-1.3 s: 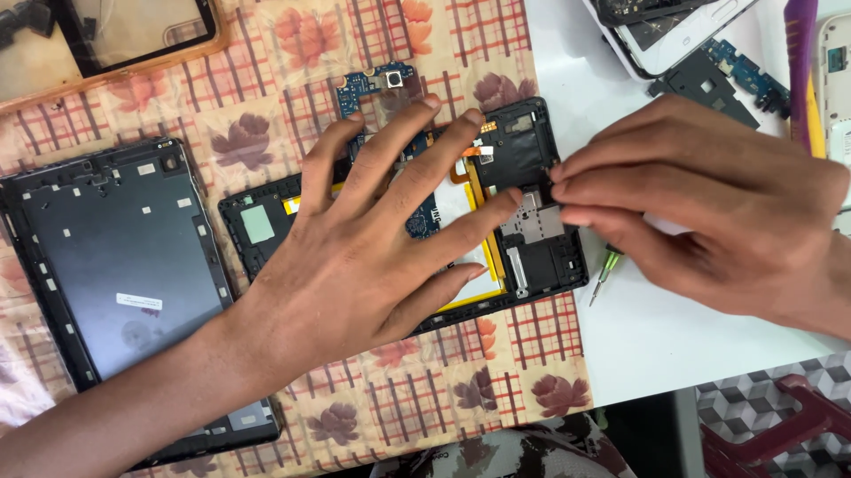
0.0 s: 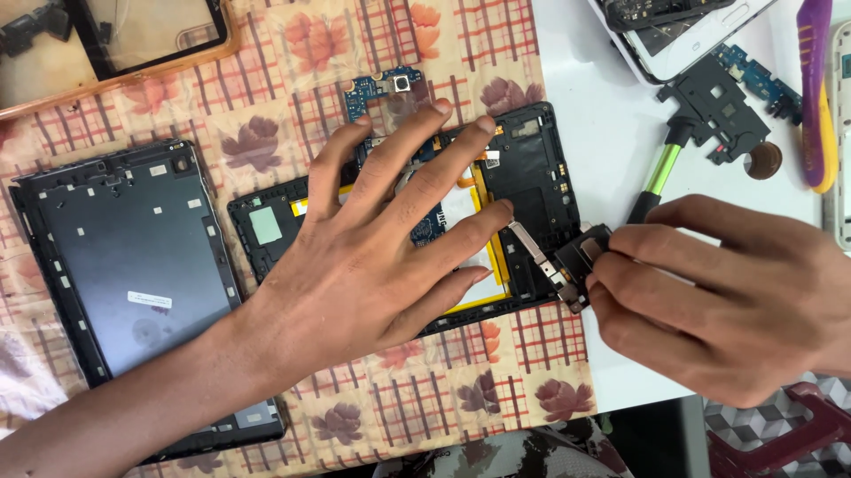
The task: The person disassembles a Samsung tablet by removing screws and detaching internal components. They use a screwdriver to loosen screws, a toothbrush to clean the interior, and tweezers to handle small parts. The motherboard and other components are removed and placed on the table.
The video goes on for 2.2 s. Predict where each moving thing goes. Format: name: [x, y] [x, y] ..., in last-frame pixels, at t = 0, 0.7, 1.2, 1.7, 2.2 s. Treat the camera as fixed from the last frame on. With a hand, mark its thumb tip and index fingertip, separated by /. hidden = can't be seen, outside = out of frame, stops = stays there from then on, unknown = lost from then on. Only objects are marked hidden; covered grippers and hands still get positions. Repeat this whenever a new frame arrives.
small black speaker module with metal plate: [582, 254] [558, 233] [544, 247] [554, 256] [552, 259]
left hand: [475, 285]/[497, 221] [474, 280]/[497, 223] [472, 285]/[495, 228] [447, 332]/[525, 277] [447, 294]/[500, 288]
right hand: [610, 301]/[617, 291] [621, 276]/[590, 233] [638, 287]/[574, 239] [625, 332]/[583, 281] [612, 320]/[570, 278]

